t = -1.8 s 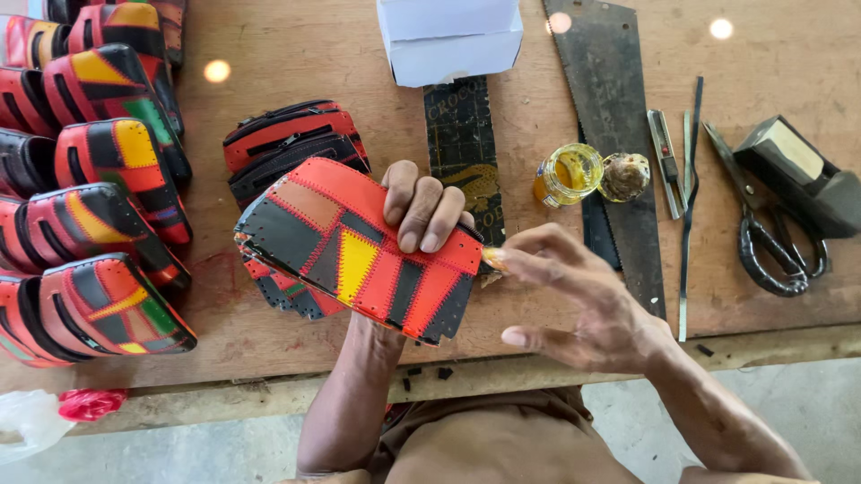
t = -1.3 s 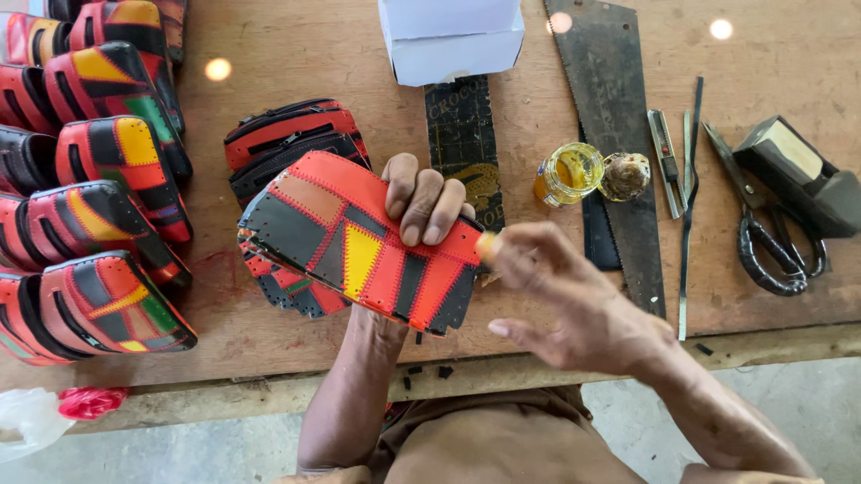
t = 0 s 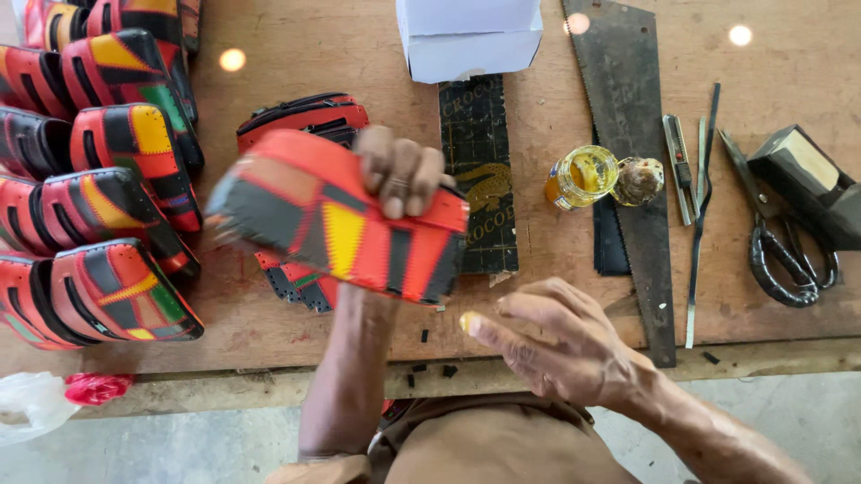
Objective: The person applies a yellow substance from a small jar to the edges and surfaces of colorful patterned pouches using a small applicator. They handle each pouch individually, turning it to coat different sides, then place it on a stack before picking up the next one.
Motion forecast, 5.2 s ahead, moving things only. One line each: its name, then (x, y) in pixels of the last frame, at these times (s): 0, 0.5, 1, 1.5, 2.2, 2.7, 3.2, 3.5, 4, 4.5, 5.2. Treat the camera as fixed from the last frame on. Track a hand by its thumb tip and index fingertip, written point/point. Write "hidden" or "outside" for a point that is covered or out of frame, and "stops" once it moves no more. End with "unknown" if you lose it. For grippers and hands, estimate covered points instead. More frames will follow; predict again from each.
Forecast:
patchwork zip pouch with yellow band: (343, 218) (505, 58) (496, 54) (488, 54) (482, 62) stops
red patchwork zip pouch with yellow wedge: (309, 284) (309, 284) (309, 284) (309, 284) (371, 276) (444, 289) (466, 244) (463, 228) (437, 241) (424, 230) (474, 222)
small glass jar of yellow glue: (583, 179) (583, 179) (583, 179) (583, 179) (583, 179) (583, 179) (583, 179) (583, 179) (583, 179) (583, 179) (616, 176)
left hand: (336, 143)/(366, 189) (484, 17)/outside (494, 25)/(500, 8) (483, 33)/(483, 11) (408, 266)/(409, 214) (431, 250)/(421, 237) (450, 242)/(451, 211) (468, 252)/(442, 191) (435, 289)/(415, 188) (437, 234)/(422, 187) (481, 230)/(479, 181)
right hand: (502, 348)/(478, 324) (513, 313)/(506, 279) (513, 309)/(510, 270) (511, 305)/(505, 267) (515, 295)/(518, 254) (512, 325)/(547, 208) (597, 234)/(615, 181) (587, 229)/(596, 171) (605, 227)/(603, 170) (627, 233)/(626, 180) (598, 198)/(697, 112)

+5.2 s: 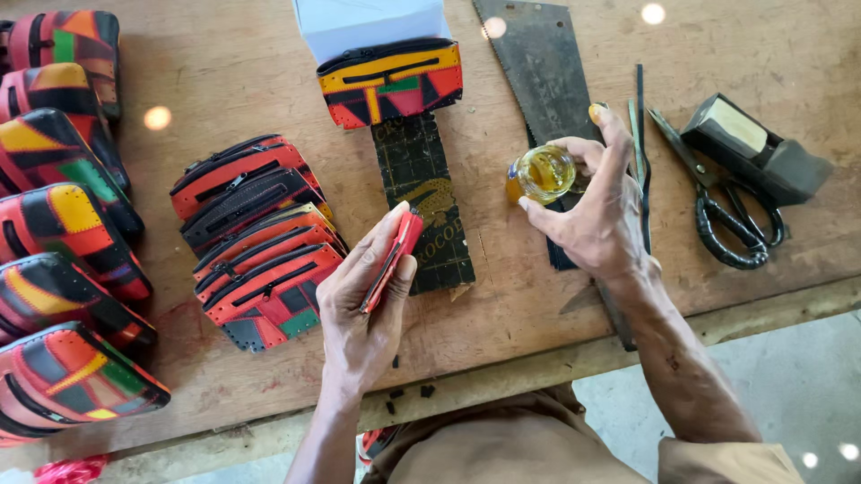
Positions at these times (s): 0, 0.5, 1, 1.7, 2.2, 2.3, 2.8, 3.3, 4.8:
red patchwork zip pouch with yellow wedge: (393, 258) (401, 259) (410, 264) (404, 258) (399, 253) (396, 252) (395, 249) (395, 256) (407, 249)
left hand: (411, 257)/(398, 211) (410, 257)/(401, 209) (401, 276)/(408, 212) (395, 275)/(388, 201) (395, 268)/(381, 201) (396, 264)/(377, 199) (394, 262)/(376, 198) (397, 267)/(381, 200) (396, 256)/(399, 205)
right hand: (530, 199)/(601, 107) (538, 198)/(623, 92) (457, 343)/(447, 227) (437, 321)/(408, 271) (444, 293)/(405, 281) (439, 292)/(408, 270) (443, 289)/(396, 271) (434, 315)/(402, 273) (531, 271)/(553, 180)

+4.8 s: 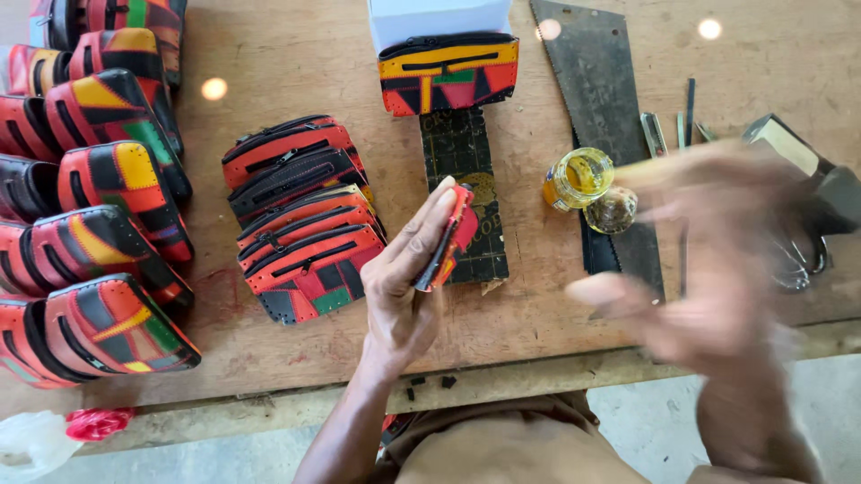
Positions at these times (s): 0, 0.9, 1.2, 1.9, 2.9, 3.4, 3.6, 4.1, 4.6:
red patchwork zip pouch with yellow wedge: (448, 239) (449, 231) (455, 247) (425, 245) (414, 241) (406, 237) (403, 236) (400, 235) (412, 227)
left hand: (434, 246)/(448, 194) (436, 255)/(456, 187) (453, 260)/(459, 204) (440, 266)/(456, 212) (432, 256)/(450, 202) (427, 253)/(441, 199) (426, 250)/(440, 198) (419, 247)/(436, 192) (413, 233)/(410, 198)
right hand: (574, 272)/(609, 184) (480, 302)/(454, 267) (510, 267)/(501, 211) (524, 257)/(496, 229) (520, 280)/(482, 262) (488, 287)/(473, 252) (510, 277)/(468, 262) (510, 313)/(466, 292) (514, 293)/(501, 260)

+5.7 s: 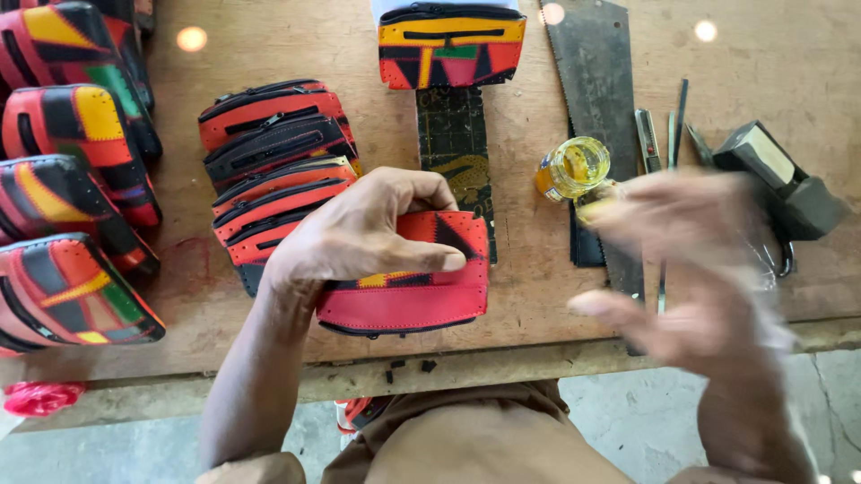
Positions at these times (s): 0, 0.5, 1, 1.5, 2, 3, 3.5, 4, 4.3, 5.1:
red patchwork zip pouch with yellow wedge: (408, 274) (409, 279) (407, 276) (405, 264) (402, 263) (449, 289) (436, 256) (464, 262) (465, 259) (473, 236)
left hand: (463, 263)/(454, 230) (469, 273)/(460, 243) (466, 269)/(460, 237) (462, 254)/(457, 225) (461, 248)/(452, 220) (433, 237)/(445, 237) (446, 235)/(497, 215) (467, 248)/(457, 190) (464, 248)/(453, 194) (443, 258)/(460, 219)
right hand: (582, 305)/(603, 219) (520, 307)/(500, 236) (514, 304)/(495, 243) (531, 281)/(494, 270) (520, 291)/(492, 277) (501, 308)/(537, 174) (588, 236)/(611, 148) (527, 291)/(559, 186) (513, 286)/(531, 199) (529, 304)/(521, 191)

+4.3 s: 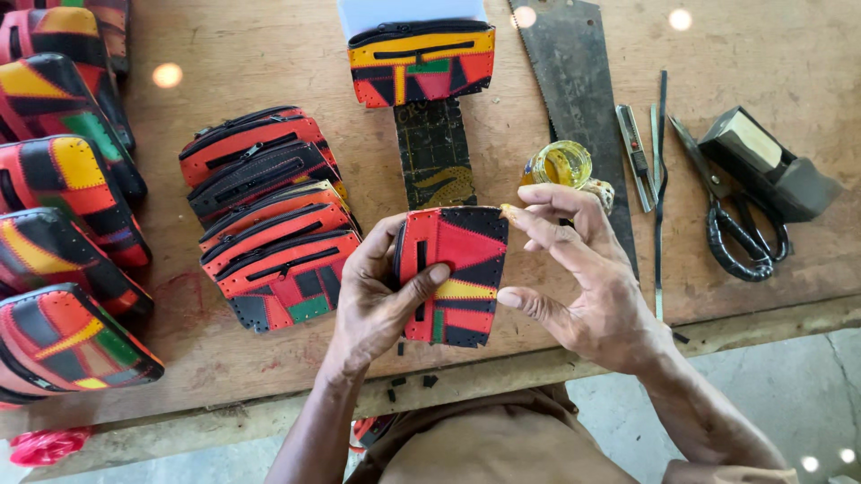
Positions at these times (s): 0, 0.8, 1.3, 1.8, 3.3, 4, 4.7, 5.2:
red patchwork zip pouch with yellow wedge: (452, 277) (457, 255) (435, 257) (431, 296) (430, 289) (430, 279) (422, 267) (423, 280)
left hand: (450, 267)/(435, 213) (430, 277)/(440, 240) (427, 266)/(384, 216) (433, 299)/(395, 228) (429, 283)/(442, 226) (427, 289)/(435, 218) (421, 292)/(422, 204) (417, 309)/(423, 224)
right hand: (500, 302)/(510, 214) (516, 320)/(501, 206) (705, 255)/(616, 169) (560, 229)/(565, 169) (505, 360)/(499, 229) (479, 336)/(450, 269) (484, 298)/(444, 276) (475, 258)/(467, 173)

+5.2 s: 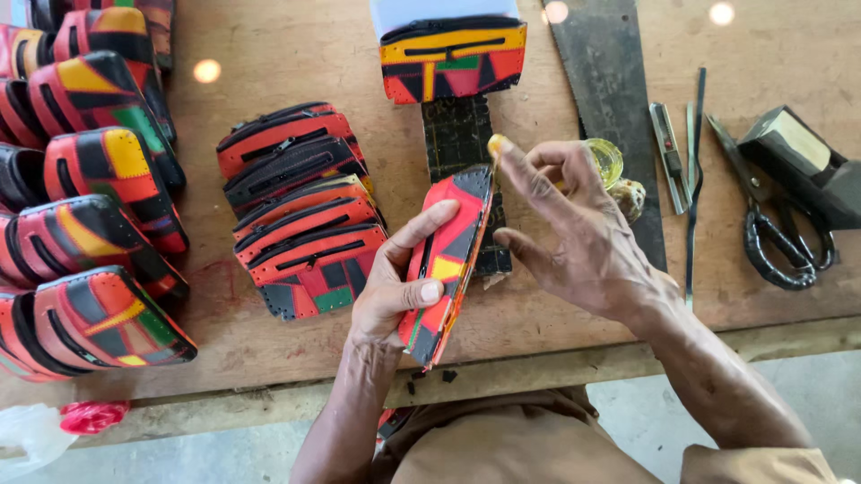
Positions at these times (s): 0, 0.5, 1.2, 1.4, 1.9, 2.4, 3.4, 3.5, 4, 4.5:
red patchwork zip pouch with yellow wedge: (447, 265) (433, 228) (443, 204) (453, 202) (437, 198) (432, 200) (445, 206) (447, 209) (445, 232) (444, 224)
left hand: (440, 292)/(449, 209) (433, 270)/(428, 178) (448, 254)/(453, 211) (453, 252)/(457, 207) (448, 247)/(436, 189) (443, 246)/(430, 189) (449, 253)/(447, 201) (447, 255)/(445, 201) (441, 267)/(442, 211) (435, 257)/(443, 212)
right hand: (500, 246)/(497, 158) (599, 248)/(609, 183) (626, 225)/(636, 181) (703, 184)/(766, 136) (503, 308)/(482, 261) (500, 303)/(471, 278) (507, 306)/(471, 286) (515, 313)/(475, 297) (621, 233)/(620, 173) (632, 220)/(620, 153)

